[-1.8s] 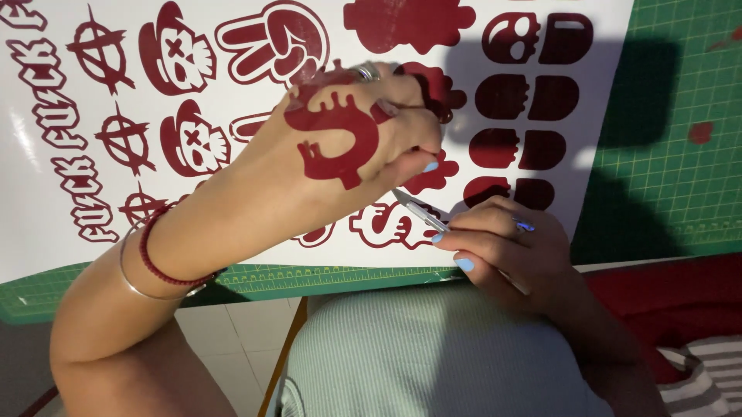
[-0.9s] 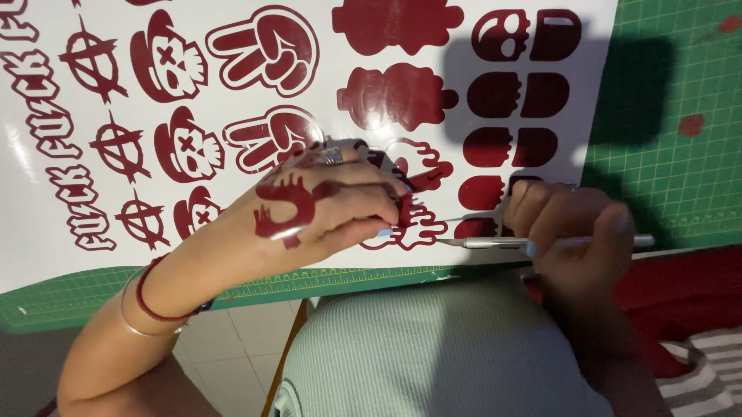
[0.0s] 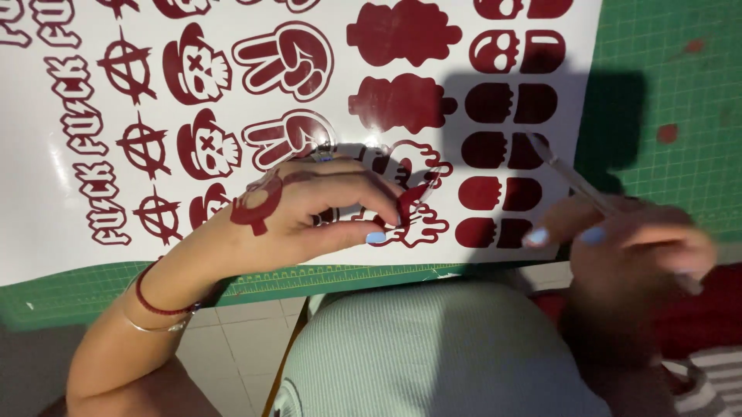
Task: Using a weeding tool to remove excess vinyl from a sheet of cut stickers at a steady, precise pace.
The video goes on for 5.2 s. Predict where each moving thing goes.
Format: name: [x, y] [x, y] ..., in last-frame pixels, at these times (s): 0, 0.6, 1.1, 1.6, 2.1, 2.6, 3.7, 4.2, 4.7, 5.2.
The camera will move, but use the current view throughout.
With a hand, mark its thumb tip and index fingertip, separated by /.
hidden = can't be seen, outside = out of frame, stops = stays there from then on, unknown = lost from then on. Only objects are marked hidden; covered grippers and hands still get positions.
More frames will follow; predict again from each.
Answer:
silver craft knife: [605, 206] [555, 145] [370, 163] [493, 117] [433, 158] [426, 166] [497, 192] [475, 172] [473, 167] [473, 162]
red dollar-shaped vinyl scrap: [412, 199] [493, 173] [355, 203] [319, 188] [307, 190] [309, 197] hidden hidden hidden hidden
left hand: [379, 234]/[396, 223] [383, 216]/[386, 141] [382, 122]/[387, 130] [378, 173]/[379, 114] [394, 191]/[351, 95] [390, 193]/[352, 98] [385, 199]/[400, 120] [391, 203]/[402, 120] [388, 177]/[402, 122] [347, 21]/[324, 25]
right hand: [699, 256]/[579, 226] [505, 184]/[527, 191] [374, 184]/[368, 200] [466, 169]/[460, 134] [435, 186]/[436, 173] [441, 195]/[428, 181] [480, 207]/[480, 189] [472, 193]/[477, 178] [475, 186]/[475, 172] [468, 178]/[467, 165]

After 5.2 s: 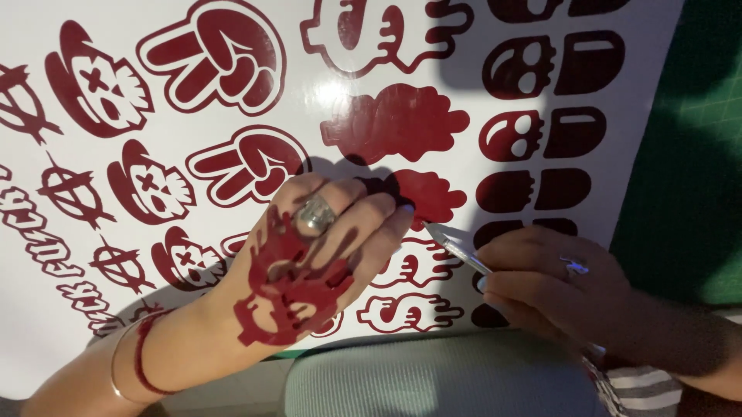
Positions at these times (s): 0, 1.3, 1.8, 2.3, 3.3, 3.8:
silver craft knife: [493, 278] [523, 290] [524, 288] [523, 280] [524, 277] [526, 273]
red dollar-shaped vinyl scrap: [420, 195] [420, 190] [398, 196] [387, 205] [351, 202] [340, 154]
left hand: [321, 204]/[291, 234] [398, 175]/[417, 162] [365, 206]/[417, 152] [287, 219]/[295, 191] [279, 217]/[315, 206] [273, 182]/[299, 153]
right hand: [487, 298]/[485, 283] [519, 296]/[503, 285] [517, 292]/[503, 282] [513, 287]/[500, 274] [512, 285]/[501, 269] [522, 280]/[504, 269]

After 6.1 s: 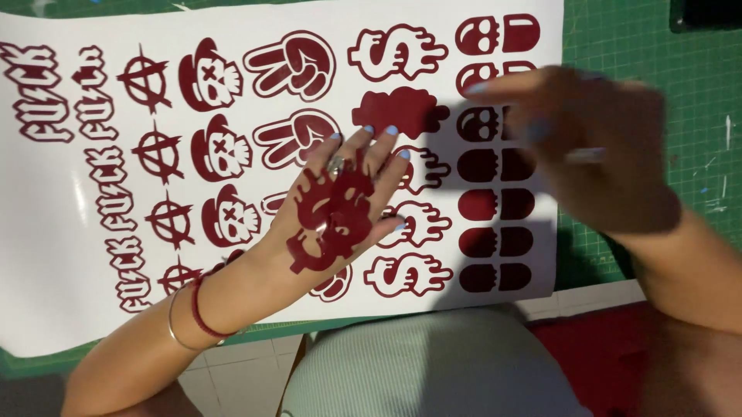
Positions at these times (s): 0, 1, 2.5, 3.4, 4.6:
silver craft knife: hidden [479, 173] [609, 67] [726, 38] outside
white sheet of red vinyl stickers: [255, 174] [270, 179] [250, 167] stops
left hand: [402, 217]/[400, 155] [401, 227]/[400, 150] [399, 194]/[401, 114] [393, 196]/[401, 128] [393, 198]/[393, 130]
right hand: [526, 110]/[498, 109] [470, 187]/[469, 174] [602, 66]/[565, 72] [684, 3]/outside outside

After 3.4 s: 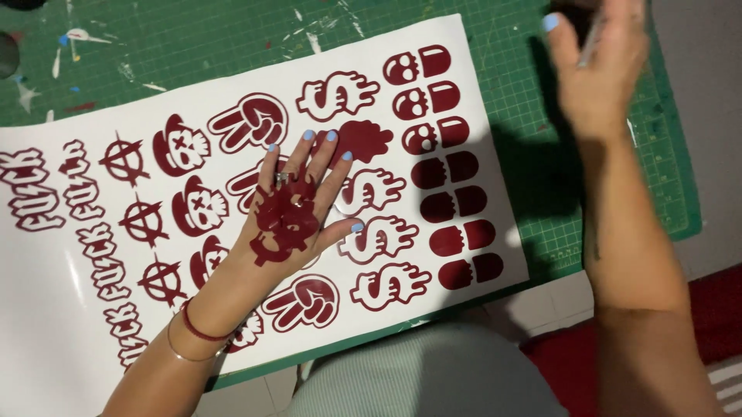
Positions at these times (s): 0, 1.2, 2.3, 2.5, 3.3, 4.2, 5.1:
silver craft knife: [592, 37] outside outside [611, 18] [419, 183] [402, 173] [386, 179]
left hand: [360, 220]/[350, 159] [362, 222]/[345, 163] [357, 224]/[347, 164] [357, 224]/[346, 163] [364, 219]/[331, 145] [356, 221]/[306, 139] [352, 210]/[317, 143]
right hand: [553, 18]/outside [573, 7]/outside [564, 23]/outside [537, 43]/outside [421, 202]/[417, 197] [409, 193]/[404, 182] [398, 203]/[386, 187]

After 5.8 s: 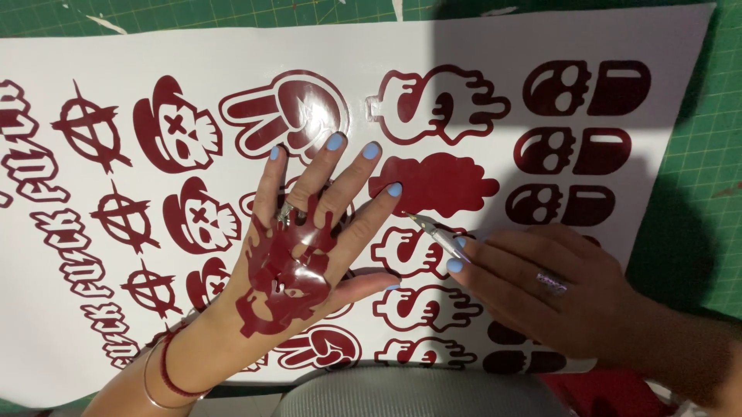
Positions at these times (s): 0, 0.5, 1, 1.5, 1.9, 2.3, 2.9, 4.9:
silver craft knife: [464, 255] [465, 241] [469, 252] [470, 254] [465, 252] [472, 263] [476, 274] [621, 273]
red dollar-shaped vinyl scrap: [436, 184] [436, 184] [436, 184] [436, 184] [444, 188] [459, 196] [457, 184] [492, 273]
left hand: [405, 274]/[394, 187] [406, 270]/[395, 186] [379, 230]/[383, 186] [341, 255]/[360, 210] [406, 211]/[386, 229] [378, 161]/[398, 166] [422, 153]/[435, 148] [463, 315]/[485, 341]
right hand: [472, 292]/[463, 272] [483, 277]/[469, 257] [489, 296]/[465, 263] [477, 255]/[461, 256] [463, 274]/[461, 258] [472, 271]/[464, 264] [481, 272]/[467, 268] [541, 369]/[536, 271]

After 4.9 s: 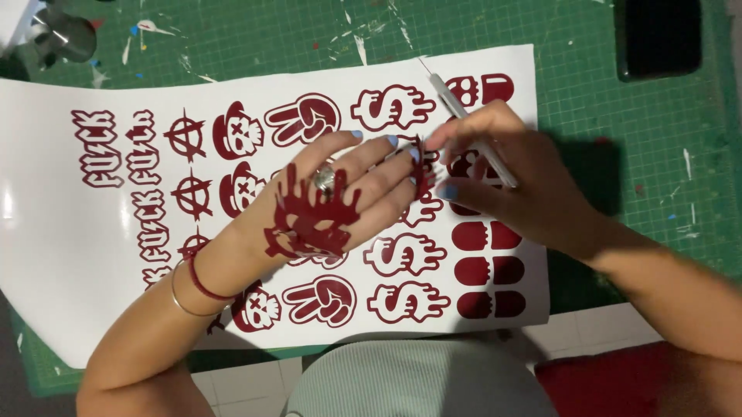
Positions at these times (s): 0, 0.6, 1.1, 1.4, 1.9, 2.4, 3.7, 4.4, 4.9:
silver craft knife: [470, 125] [450, 131] [368, 148] [431, 64] [559, 68] [606, 197] [598, 237] [588, 243] [590, 243]
white sheet of red vinyl stickers: [264, 206] [264, 206] [264, 206] [264, 206] [270, 212] [292, 209] [341, 179] stops
red dollar-shaped vinyl scrap: [424, 171] [416, 183] [351, 184] [345, 165] hidden hidden hidden hidden hidden
left hand: [400, 173]/[409, 176] [378, 189]/[385, 167] [378, 181]/[402, 161] [350, 115]/[353, 98] [379, 160]/[369, 90] [374, 168]/[386, 114] [476, 251]/[494, 203] [464, 248]/[482, 193] [476, 239]/[497, 177]
right hand: [443, 189]/[440, 150] [438, 163]/[446, 159] [367, 194]/[368, 188] [407, 148]/[404, 91] [556, 103]/[523, 91] [594, 210]/[576, 182] [604, 224]/[564, 232] [591, 232]/[562, 233] [595, 232]/[563, 238]

